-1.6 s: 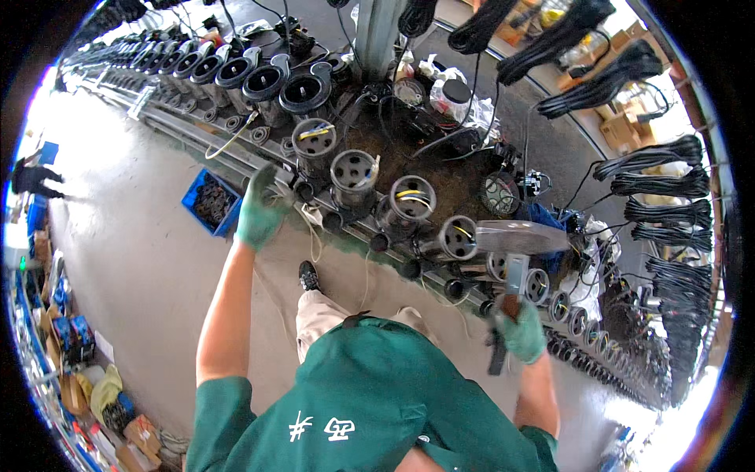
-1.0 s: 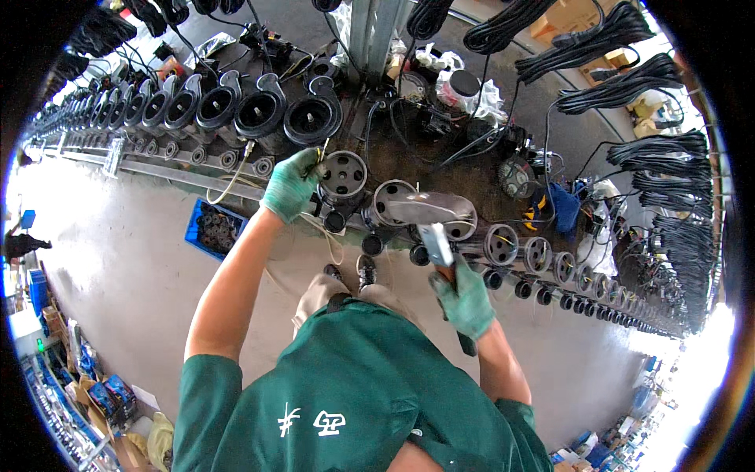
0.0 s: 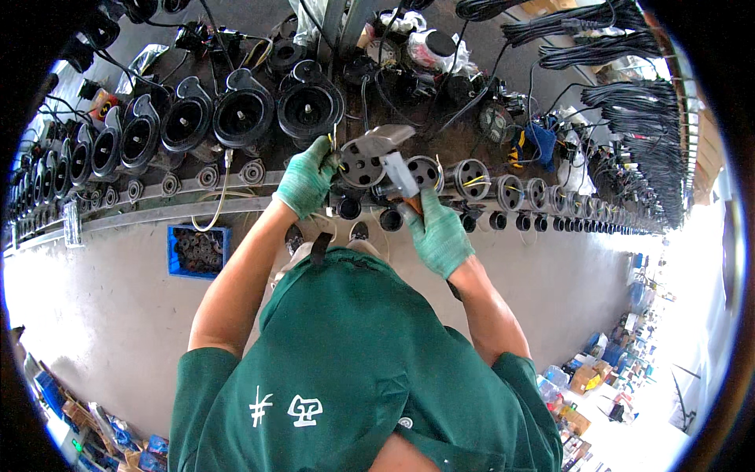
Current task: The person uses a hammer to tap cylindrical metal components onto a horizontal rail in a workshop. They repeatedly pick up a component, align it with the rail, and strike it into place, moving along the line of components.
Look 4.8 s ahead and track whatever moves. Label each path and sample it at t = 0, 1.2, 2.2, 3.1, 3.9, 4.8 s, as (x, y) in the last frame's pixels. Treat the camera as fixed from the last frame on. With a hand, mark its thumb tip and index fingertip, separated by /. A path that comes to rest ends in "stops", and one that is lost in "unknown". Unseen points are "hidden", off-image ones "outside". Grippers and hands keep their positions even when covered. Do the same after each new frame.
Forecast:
hammer: (403, 183) (404, 195) (400, 192) (506, 209) (521, 223) (521, 223)
steel cylindrical pump with black base: (357, 169) (357, 169) (357, 169) (343, 178) (358, 150) (346, 178)
left hand: (335, 156)/(334, 148) (322, 160)/(325, 149) (317, 156)/(320, 145) (354, 205)/(341, 161) (366, 169)/(352, 132) (329, 163)/(338, 169)
right hand: (406, 213)/(415, 198) (408, 222)/(419, 209) (403, 219)/(416, 207) (499, 223)/(511, 217) (344, 227)/(338, 212) (357, 190)/(360, 166)

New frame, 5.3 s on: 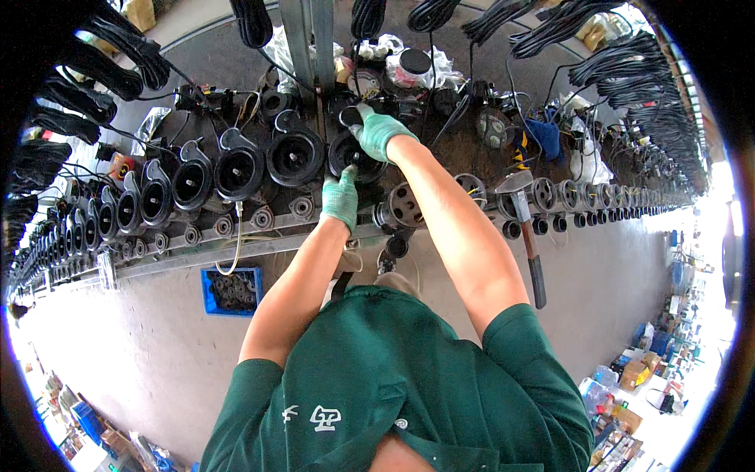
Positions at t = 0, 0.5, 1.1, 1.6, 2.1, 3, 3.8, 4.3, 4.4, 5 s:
hammer: (526, 229) (525, 223) (523, 217) (455, 228) (449, 229) (439, 226) (451, 225) (551, 212) (552, 211) (557, 228)
steel cylindrical pump with black base: (403, 206) (403, 206) (409, 208) (404, 207) (404, 208) (406, 207) (405, 205) (403, 208) (399, 209) (397, 163)
left hand: (354, 166)/(345, 158) (348, 156)/(344, 172) (404, 215)/(402, 180) (419, 226)/(404, 178) (419, 228)/(405, 179) (420, 229)/(407, 182) (418, 225)/(404, 182) (408, 232)/(392, 177) (406, 237)/(381, 178) (410, 167)/(379, 157)
right hand: (354, 128)/(363, 109) (486, 164)/(493, 138) (515, 227)/(523, 217) (445, 243)/(456, 231) (439, 242)/(453, 231) (438, 244)/(451, 232) (449, 240)/(459, 225) (543, 221)/(554, 218) (544, 219)/(555, 214) (402, 226)/(395, 211)

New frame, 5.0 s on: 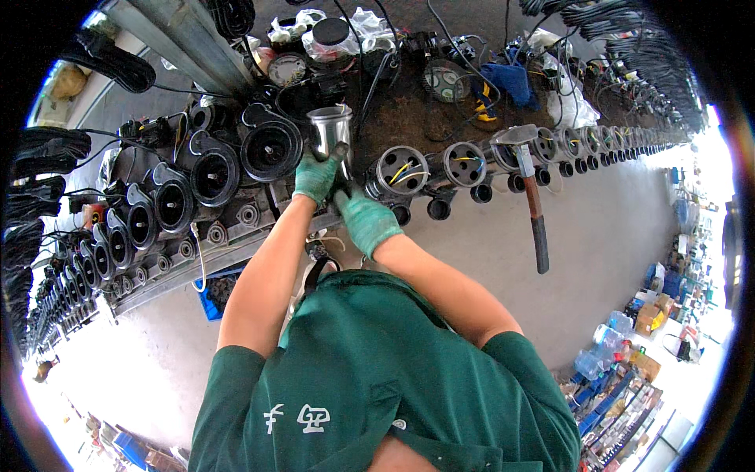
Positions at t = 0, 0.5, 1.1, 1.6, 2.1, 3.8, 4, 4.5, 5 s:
hammer: (531, 189) (531, 189) (531, 189) (531, 189) (531, 189) (481, 194) (443, 181) (452, 179) (440, 185)
steel cylindrical pump with black base: (332, 147) (333, 144) (332, 202) (330, 229) (329, 177) (340, 151) stops
left hand: (348, 148)/(318, 143) (352, 148)/(329, 138) (340, 200)/(339, 182) (320, 216)/(337, 215) (344, 187)/(329, 168) (386, 197)/(385, 183) stops
right hand: (350, 214)/(341, 199) (352, 212)/(343, 198) (332, 263)/(328, 251) (320, 235)/(320, 212) (337, 146)/(344, 129) (482, 212)/(483, 196) (449, 204)/(457, 186) (449, 202)/(461, 184) (445, 207)/(457, 192)

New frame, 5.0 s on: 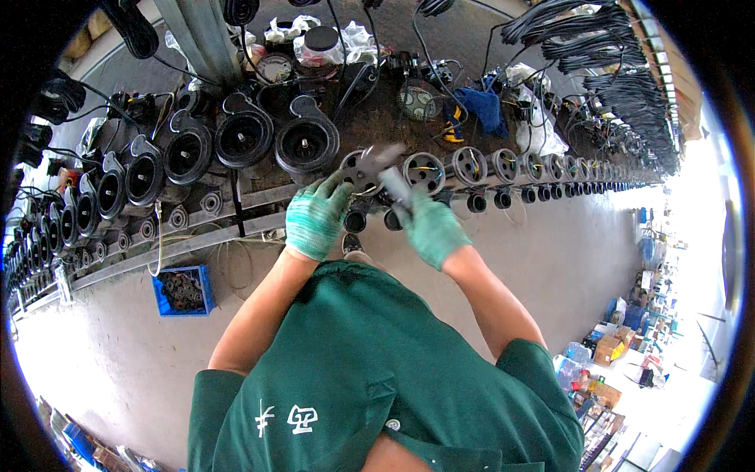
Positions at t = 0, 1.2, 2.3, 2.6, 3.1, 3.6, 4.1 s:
hammer: (399, 190) (393, 191) (517, 185) (520, 201) stops
steel cylindrical pump with black base: (361, 176) (361, 176) (342, 186) (350, 171) (358, 136) (356, 130) (359, 176)
left hand: (346, 200)/(349, 185) (344, 207)/(347, 193) (346, 212)/(324, 182) (364, 188)/(334, 161) (370, 139)/(336, 123) (362, 128)/(323, 119) (341, 171)/(343, 163)
right hand: (402, 211)/(415, 198) (398, 206)/(410, 194) (502, 194)/(509, 184) (368, 239)/(359, 227) (366, 198)/(359, 187) (361, 186)/(353, 173) (357, 144)/(358, 139)

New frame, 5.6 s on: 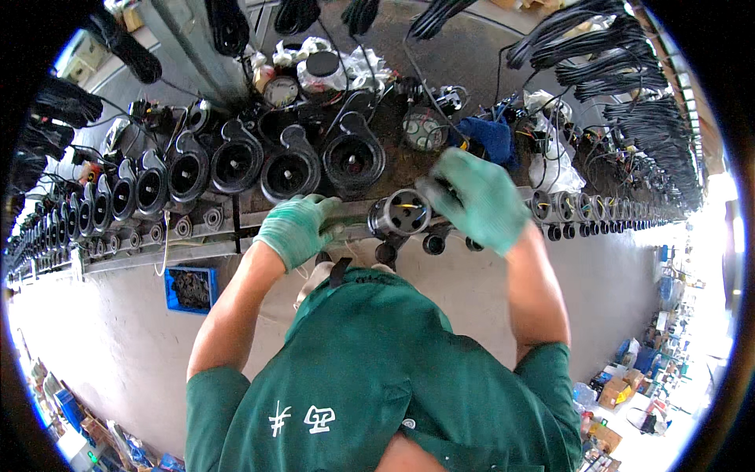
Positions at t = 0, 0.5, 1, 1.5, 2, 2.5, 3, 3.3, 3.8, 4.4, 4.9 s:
hammer: (517, 242) (517, 242) (517, 242) (517, 242) (517, 242) (517, 242) (517, 242) (517, 242) (517, 239) (470, 240) (474, 228)
left hand: (336, 230)/(334, 203) (342, 199)/(344, 191) (363, 230)/(359, 222) (503, 226)/(495, 201) (627, 268)/(648, 227) (420, 233)/(470, 146) (311, 267)/(300, 209) (353, 272)/(339, 232) (402, 233)/(398, 196) (392, 203)/(391, 201) (425, 200)/(424, 193)
right hand: (428, 187)/(439, 178) (587, 339)/(608, 338) (583, 357)/(605, 361) (634, 334)/(660, 330) (668, 354)/(695, 353) (674, 378)/(700, 377) (639, 382)/(678, 372) (595, 288)/(622, 254) (509, 252)/(512, 239) (460, 252)/(459, 253) (465, 243)/(463, 239)

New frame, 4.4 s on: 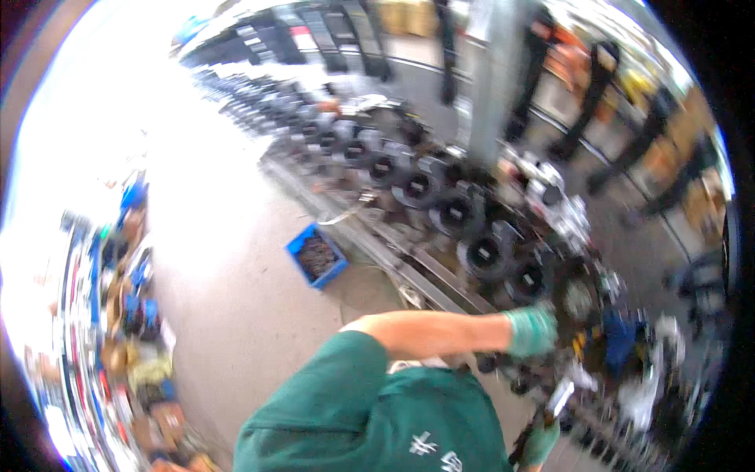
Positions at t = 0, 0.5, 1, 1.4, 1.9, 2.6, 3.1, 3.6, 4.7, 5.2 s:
hammer: (552, 407) (563, 399) (566, 404) (548, 411) (544, 392) (548, 395) (538, 389) (542, 387) (600, 445) (593, 455)
steel cylindrical pump with black base: hidden hidden hidden (527, 355) (527, 355) (527, 355) (527, 355) (527, 355) (511, 347) (538, 340)
left hand: (529, 341)/(529, 340) (549, 357)/(552, 353) (545, 351)/(548, 344) (540, 336)/(549, 337) (541, 339)/(547, 337) (539, 337)/(546, 335) (538, 338)/(547, 337) (538, 340)/(546, 337) (502, 371)/(510, 332) (536, 352)/(535, 317)
right hand: (538, 411)/(536, 412) (548, 406)/(548, 404) (552, 412)/(552, 410) (536, 420)/(537, 423) (533, 403)/(545, 401) (538, 402)/(550, 405) (532, 402)/(544, 402) (532, 403)/(546, 403) (591, 445)/(602, 444) (493, 383)/(499, 368)

